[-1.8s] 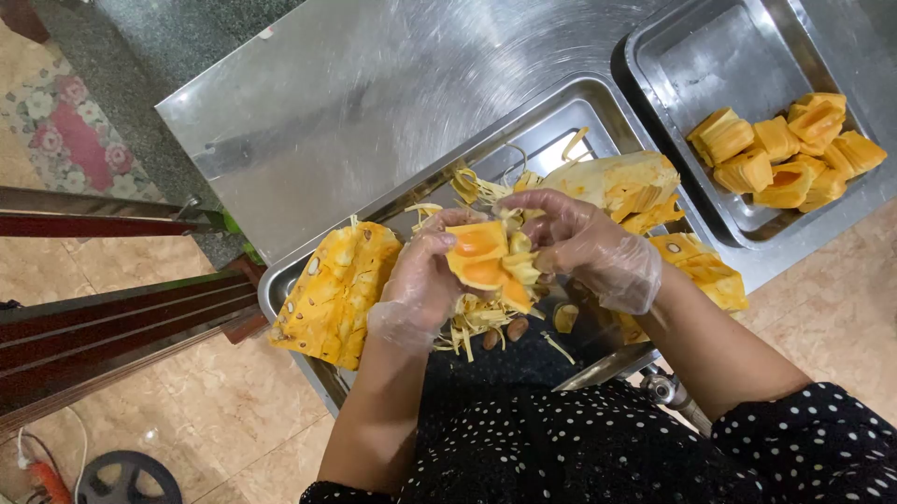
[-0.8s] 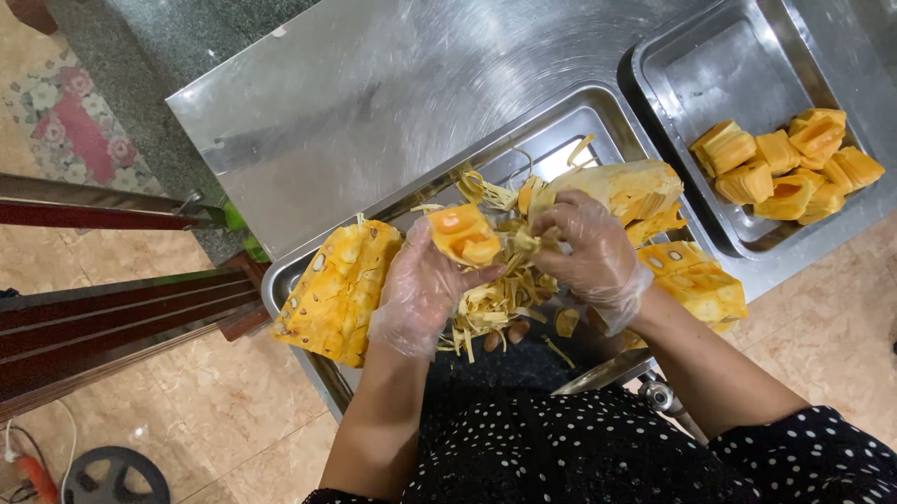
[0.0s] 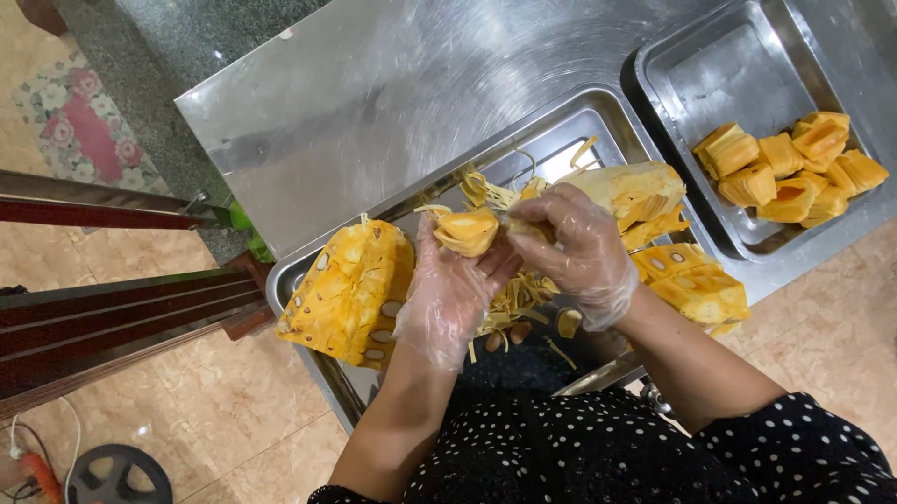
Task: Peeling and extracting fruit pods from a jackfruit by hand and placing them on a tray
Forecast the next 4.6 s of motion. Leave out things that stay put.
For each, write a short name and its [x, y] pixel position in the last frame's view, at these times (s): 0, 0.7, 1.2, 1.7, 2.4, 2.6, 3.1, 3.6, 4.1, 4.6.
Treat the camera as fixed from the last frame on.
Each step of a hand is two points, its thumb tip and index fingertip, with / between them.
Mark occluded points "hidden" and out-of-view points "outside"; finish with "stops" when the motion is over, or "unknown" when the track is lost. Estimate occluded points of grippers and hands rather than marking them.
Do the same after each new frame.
yellow jackfruit pod: [467, 231] [479, 235] [484, 236] [483, 235] [482, 237] [455, 229] [404, 227] [411, 238] [412, 264] [391, 262]
pale jackfruit seeds with membrane: [527, 228] hidden hidden hidden hidden hidden hidden hidden [537, 265] [542, 263]
left hand: [424, 213]/[484, 211] [436, 220]/[488, 221] [441, 219]/[492, 222] [441, 215]/[486, 219] [442, 219]/[486, 227] [409, 224]/[468, 221] [365, 231]/[420, 216] [371, 234]/[426, 222] [374, 259]/[412, 247] [350, 254]/[401, 237]
right hand: [510, 227]/[513, 218] [530, 220]/[534, 219] [533, 220]/[535, 218] [518, 220]/[516, 220] [538, 220]/[534, 219] [545, 229]/[543, 215] [497, 304]/[479, 268] [488, 281]/[482, 268] [528, 275]/[510, 218] [546, 251]/[522, 233]

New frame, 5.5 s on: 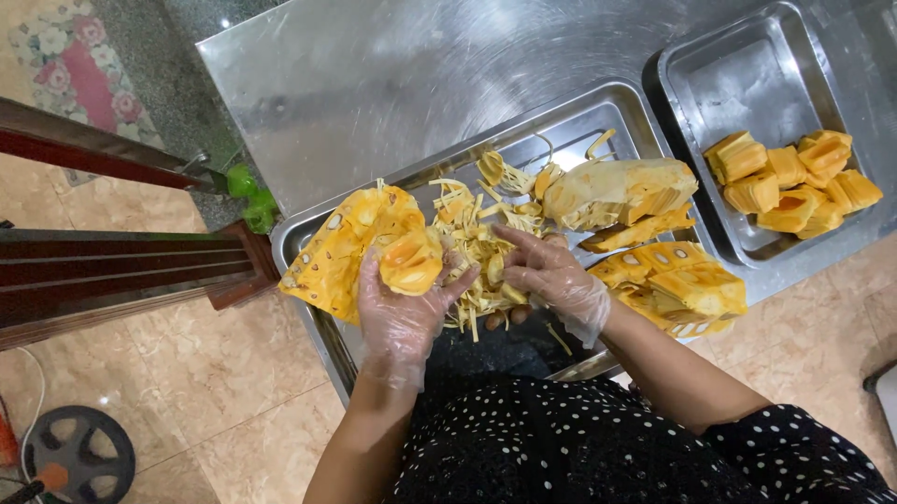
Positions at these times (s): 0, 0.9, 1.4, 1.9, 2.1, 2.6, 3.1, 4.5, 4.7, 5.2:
yellow jackfruit pod: [411, 262] [443, 249] [446, 246] [443, 245] [426, 247] [442, 237] [512, 208] [469, 249] [461, 249] [444, 247]
pale jackfruit seeds with membrane: [516, 287] [527, 302] [538, 293] [551, 293] [570, 278] [556, 283] hidden [557, 318] stops
left hand: [372, 247]/[411, 226] [405, 241]/[421, 226] [405, 237]/[422, 221] [403, 236]/[420, 221] [386, 241]/[410, 223] [398, 232]/[422, 214] [476, 199]/[490, 177] [455, 225]/[480, 217] [444, 228]/[471, 218] [426, 224]/[456, 210]
right hand: [505, 278]/[496, 227] [507, 293]/[481, 249] [533, 285]/[508, 235] [551, 293]/[522, 267] [563, 271]/[533, 241] [531, 285]/[537, 270] [520, 296]/[517, 282] [533, 247]/[548, 237] [518, 267]/[532, 221] [568, 224]/[567, 201]

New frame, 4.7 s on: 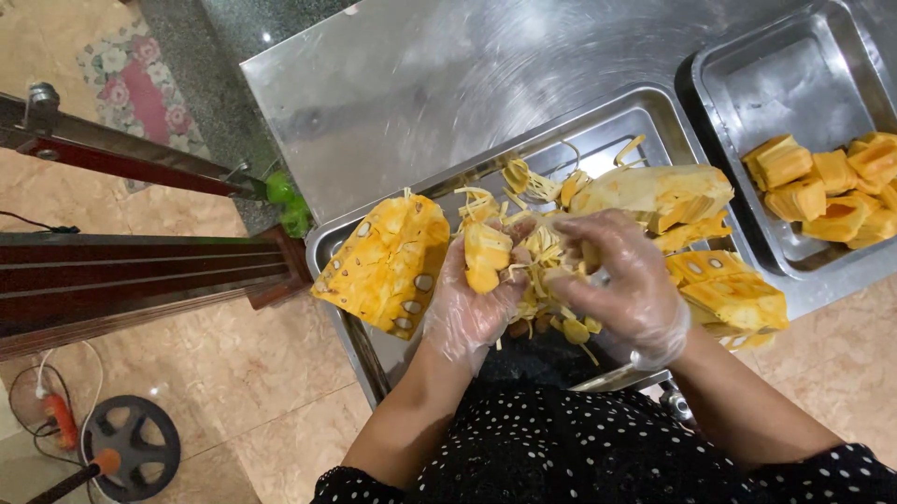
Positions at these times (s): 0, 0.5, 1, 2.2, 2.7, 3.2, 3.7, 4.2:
yellow jackfruit pod: [485, 256] [468, 254] [491, 277] [489, 281] [492, 284] stops
left hand: [468, 236]/[495, 226] [450, 231]/[480, 218] [477, 236]/[498, 237] [490, 234]/[499, 240] [490, 234]/[503, 240] [488, 239]/[496, 251] [484, 238]/[496, 249] [490, 246]/[485, 257]
right hand: [541, 275]/[555, 229] [592, 233]/[591, 210] [516, 254]/[522, 253] [511, 272]/[509, 266] [513, 271]/[509, 270] [511, 268]/[516, 270] [506, 268]/[510, 266] [499, 272]/[511, 265]

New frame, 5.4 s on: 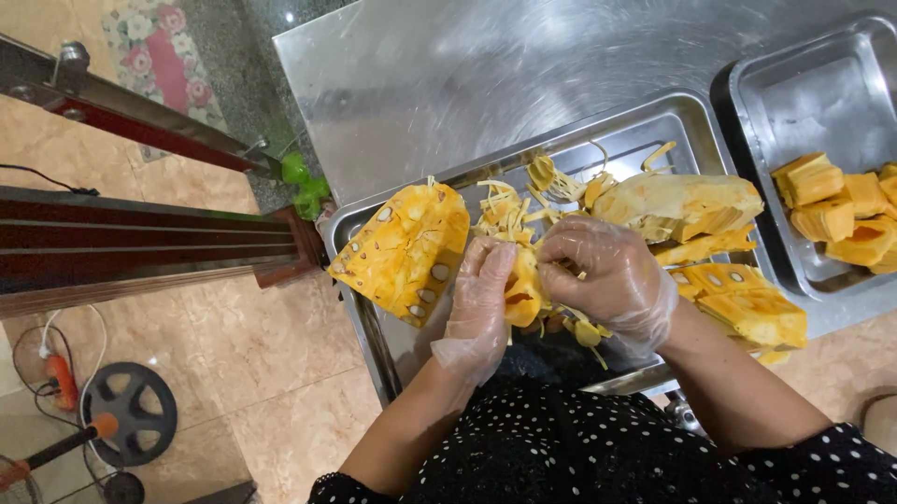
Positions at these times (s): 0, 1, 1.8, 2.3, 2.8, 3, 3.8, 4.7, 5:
yellow jackfruit pod: [521, 286] [558, 261] [589, 275] [569, 270] [553, 279] [546, 276] [536, 284] stops
long pale jackfruit fiber strip: hidden hidden [611, 265] [637, 264] [605, 236] [577, 237] hidden hidden hidden
left hand: [510, 242]/[510, 251] [578, 290]/[562, 233] [608, 294]/[599, 241] [558, 276]/[562, 231] [532, 279]/[559, 235] [539, 255]/[553, 236] [528, 253]/[529, 249] [532, 256]/[533, 253] [535, 260]/[544, 239]
right hand: [534, 265]/[539, 269] [578, 260]/[585, 262] [608, 260]/[614, 275] [665, 253]/[675, 259] [664, 208]/[669, 236] [632, 225]/[642, 236] [568, 277]/[570, 262] [577, 275]/[575, 269] [581, 255]/[571, 256]

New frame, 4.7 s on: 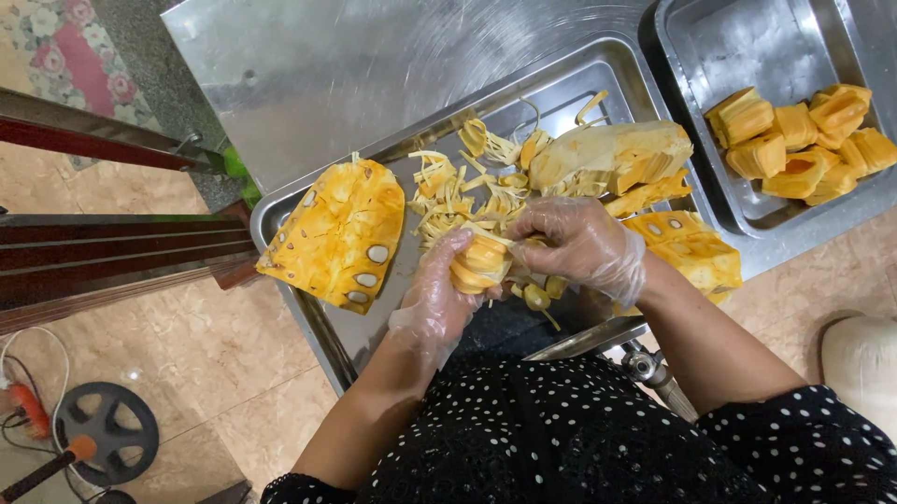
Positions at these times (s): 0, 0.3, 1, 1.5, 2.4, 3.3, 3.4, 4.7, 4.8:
yellow jackfruit pod: [481, 262] [479, 258] [462, 262] [473, 258] [451, 240] [461, 241] [460, 242] [468, 257] [470, 257]
left hand: [473, 231]/[476, 227] [470, 235]/[482, 212] [455, 265]/[445, 161] [455, 234]/[431, 189] [451, 249]/[436, 213] [447, 234]/[454, 216] [447, 236]/[452, 216] [481, 256]/[473, 228] [479, 255]/[471, 231]
right hand: [517, 246]/[514, 240] [517, 226]/[508, 227] [518, 220]/[496, 158] [512, 231]/[499, 230] [502, 228]/[482, 213] [496, 240]/[496, 244] [491, 237]/[495, 248] [503, 263]/[497, 262] [506, 258]/[496, 261]

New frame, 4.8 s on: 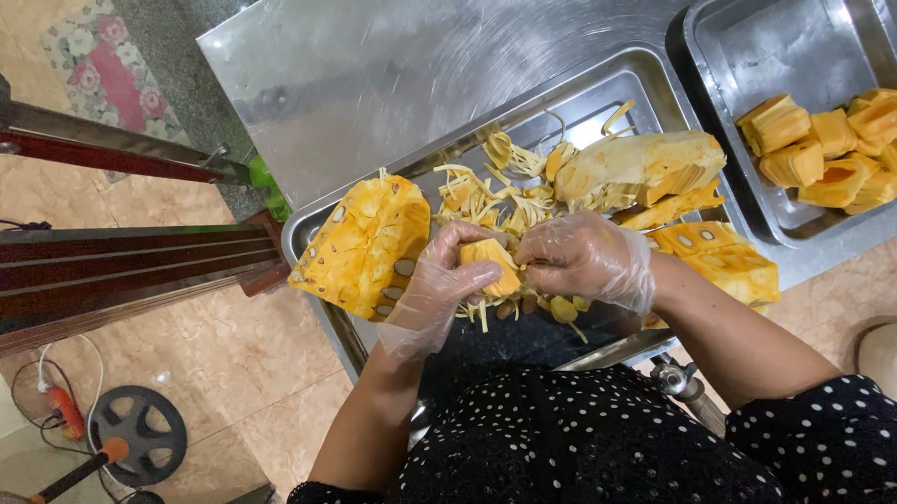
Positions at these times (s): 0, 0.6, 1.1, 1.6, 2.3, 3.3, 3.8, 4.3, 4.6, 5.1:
yellow jackfruit pod: [491, 266] [477, 240] [478, 228] [472, 229] [485, 246] [488, 258] [491, 267] [495, 272] [487, 273] [433, 243]
left hand: [501, 265]/[492, 240] [498, 240]/[483, 215] [482, 229]/[470, 196] [478, 228]/[473, 191] [488, 242]/[496, 206] [489, 217]/[492, 224] [495, 224]/[493, 238] [498, 228]/[505, 244] [488, 246]/[512, 229] [398, 234]/[433, 195]
right hand: [527, 267]/[516, 270] [508, 245]/[513, 248] [510, 232]/[504, 221] [500, 223]/[494, 221] [532, 200]/[517, 193] [509, 246]/[506, 242] [514, 260]/[500, 250] [516, 251]/[506, 250] [532, 198]/[526, 194] [531, 246]/[520, 213]

